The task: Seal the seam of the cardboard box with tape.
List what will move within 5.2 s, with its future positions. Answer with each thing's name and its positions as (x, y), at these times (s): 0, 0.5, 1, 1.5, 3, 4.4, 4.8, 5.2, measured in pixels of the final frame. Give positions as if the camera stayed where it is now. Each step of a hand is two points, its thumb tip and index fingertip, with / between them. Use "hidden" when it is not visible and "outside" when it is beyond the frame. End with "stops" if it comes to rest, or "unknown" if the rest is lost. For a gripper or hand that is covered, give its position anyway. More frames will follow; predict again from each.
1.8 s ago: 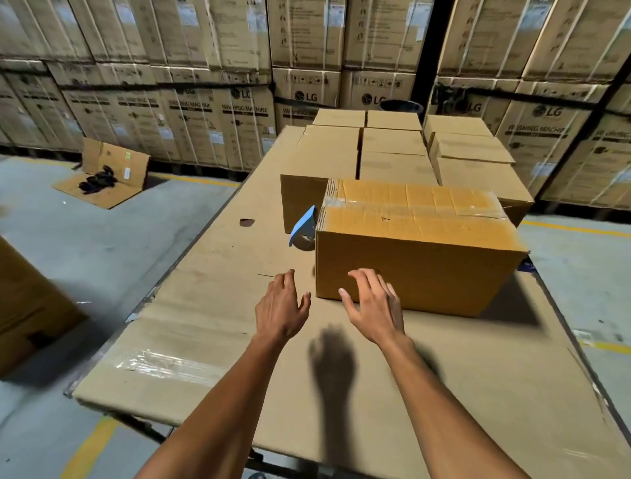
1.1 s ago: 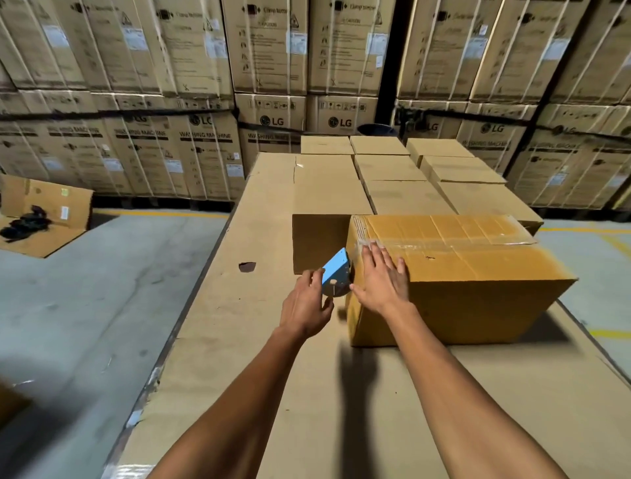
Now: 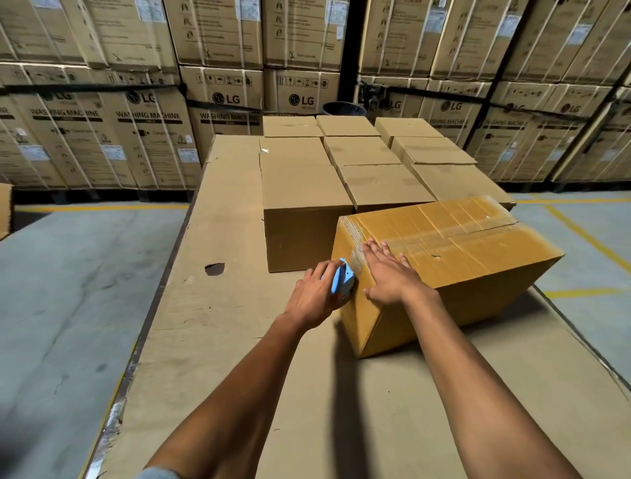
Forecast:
blue tape dispenser with tape roll: (342, 281) (345, 279) (342, 277) (341, 279) (340, 274) (314, 313) (312, 300) (310, 327)
left hand: (344, 299)/(338, 262) (345, 298)/(345, 265) (342, 291)/(348, 265) (338, 293)/(346, 265) (345, 282)/(354, 262) (315, 314)/(320, 302) (319, 285)/(320, 279) (300, 308)/(310, 317)
right hand: (368, 290)/(365, 241) (351, 282)/(375, 234) (354, 251)/(377, 229) (359, 247)/(378, 229) (353, 266)/(375, 225) (351, 251)/(369, 221) (350, 256)/(369, 221) (350, 259)/(369, 222)

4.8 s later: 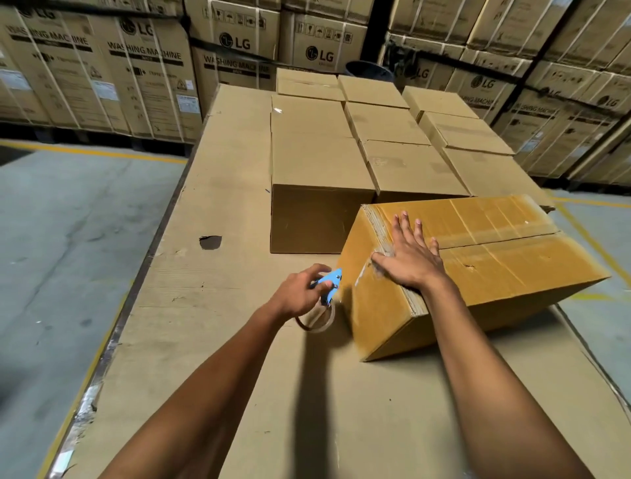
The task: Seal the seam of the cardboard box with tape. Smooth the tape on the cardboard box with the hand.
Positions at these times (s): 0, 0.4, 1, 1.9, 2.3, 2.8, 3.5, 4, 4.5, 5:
orange-brown taped cardboard box: (465, 273) (465, 272) (464, 271) (469, 272) (474, 273) (477, 273) (478, 272) (483, 277) stops
blue tape dispenser with tape roll: (321, 299) (314, 326) (306, 340) stops
left hand: (330, 281)/(330, 272) (304, 300)/(313, 312) (308, 296)/(304, 314) (374, 247)/(357, 251) (375, 240)/(359, 254) (372, 239)/(361, 255) (375, 243)/(364, 254) (377, 245)/(362, 257) (369, 256)/(366, 262) (371, 259)/(366, 266)
right hand: (371, 253)/(397, 215) (370, 257)/(397, 216) (369, 255)/(396, 214) (382, 238)/(405, 218) (386, 240)/(410, 219) (390, 238)/(414, 217) (390, 237)/(420, 211) (389, 243)/(424, 222) (400, 246)/(424, 229) (405, 249)/(428, 229)

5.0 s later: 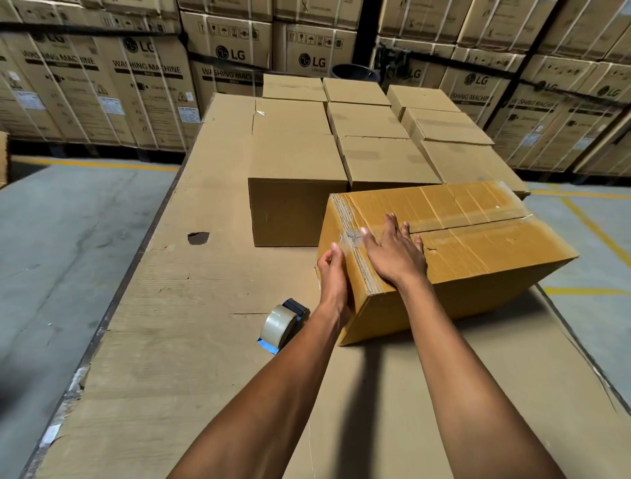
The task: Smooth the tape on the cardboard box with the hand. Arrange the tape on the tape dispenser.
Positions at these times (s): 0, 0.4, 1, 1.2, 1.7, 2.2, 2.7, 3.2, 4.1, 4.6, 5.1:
left hand: (337, 243)/(337, 252) (336, 252)/(337, 253) (337, 230)/(342, 247) (342, 227)/(338, 248) (337, 226)/(333, 245) (337, 225)/(334, 245) (339, 224)/(336, 244) (344, 234)/(339, 248) (329, 261)/(324, 257) (302, 312)/(279, 293) (273, 336)/(271, 301)
right hand: (364, 230)/(390, 212) (370, 231)/(383, 207) (359, 223)/(385, 210) (354, 224)/(378, 210) (352, 222)/(380, 208) (355, 224)/(374, 209) (357, 224)/(374, 208) (358, 229)/(375, 212) (382, 232)/(384, 212) (308, 254)/(292, 243) (305, 312)/(303, 287)

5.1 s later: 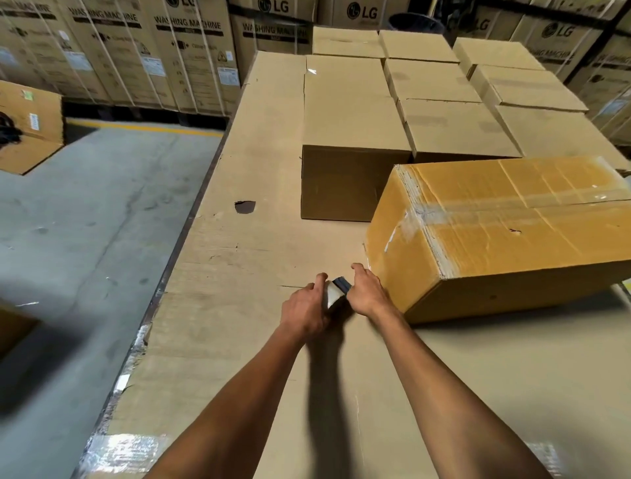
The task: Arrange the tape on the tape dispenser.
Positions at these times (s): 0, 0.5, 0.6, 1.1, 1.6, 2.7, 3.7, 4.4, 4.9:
blue tape dispenser with tape roll: (334, 296) (314, 287) (311, 276) (305, 258) (305, 255) (304, 254) (308, 253) (307, 251) (313, 249)
left hand: (323, 313)/(321, 277) (291, 298)/(298, 276) (293, 288)/(296, 263) (277, 271)/(285, 245) (275, 270)/(281, 239) (274, 270)/(279, 239) (279, 274)/(284, 241) (278, 271)/(282, 239) (313, 263)/(290, 234)
right hand: (357, 292)/(354, 266) (352, 279)/(344, 274) (350, 271)/(340, 265) (339, 251)/(338, 252) (344, 248)/(346, 250) (356, 243)/(350, 245) (348, 241)/(350, 236) (344, 225)/(338, 245) (351, 230)/(352, 239)

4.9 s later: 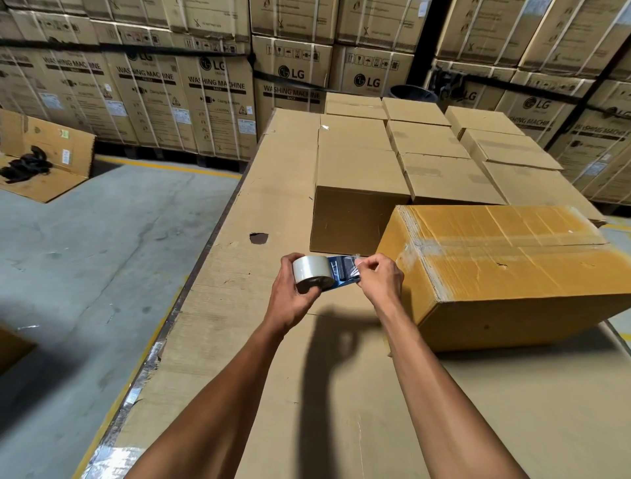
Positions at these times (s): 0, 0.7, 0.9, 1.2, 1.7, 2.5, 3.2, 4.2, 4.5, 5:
blue tape dispenser with tape roll: (324, 272) (327, 267) (321, 270) (323, 269) (323, 264) (325, 262) (329, 257) (320, 250) (314, 250) (318, 270)
left hand: (323, 285)/(304, 259) (331, 294)/(302, 253) (328, 295)/(299, 258) (328, 292)/(300, 261) (326, 287)/(299, 256) (333, 287)/(304, 253) (314, 250)/(310, 247) (290, 247)/(305, 245) (284, 245)/(301, 244) (302, 260)/(307, 261)
right hand: (357, 259)/(358, 266) (375, 254)/(374, 257) (383, 246)/(379, 248) (365, 243)/(364, 249) (360, 248)/(360, 246) (366, 245)/(365, 246) (377, 241)/(375, 241) (362, 248)/(360, 243) (377, 254)/(363, 244) (357, 273)/(359, 270)

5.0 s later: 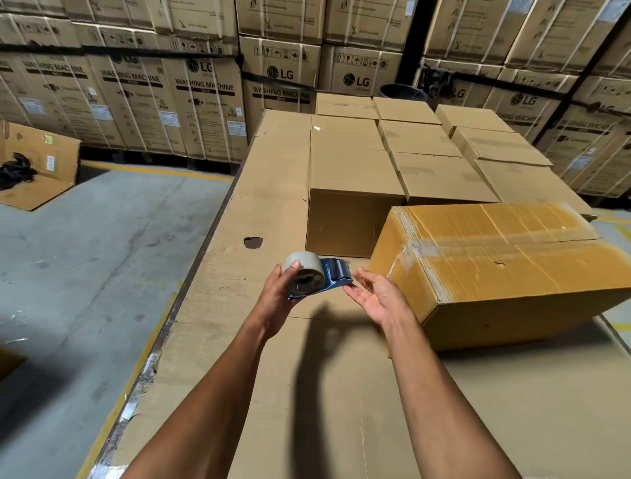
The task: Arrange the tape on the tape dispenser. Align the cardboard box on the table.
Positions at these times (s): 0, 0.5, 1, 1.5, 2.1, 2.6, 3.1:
orange-brown taped cardboard box: (498, 276) (498, 276) (498, 276) (498, 276) (492, 278) (474, 271) (463, 263)
blue tape dispenser with tape roll: (315, 275) (317, 296) (317, 307) stops
left hand: (299, 265)/(304, 265) (310, 290)/(305, 287) (314, 300)/(304, 290) (310, 299)/(291, 284) (426, 270)/(421, 256) (461, 297)/(452, 266) (448, 283)/(435, 251)
right hand: (355, 276)/(356, 273) (353, 310)/(352, 304) (354, 319)/(352, 313) (356, 308)/(349, 310) (455, 260)/(454, 248) (475, 294)/(484, 254) (475, 280)/(486, 248)

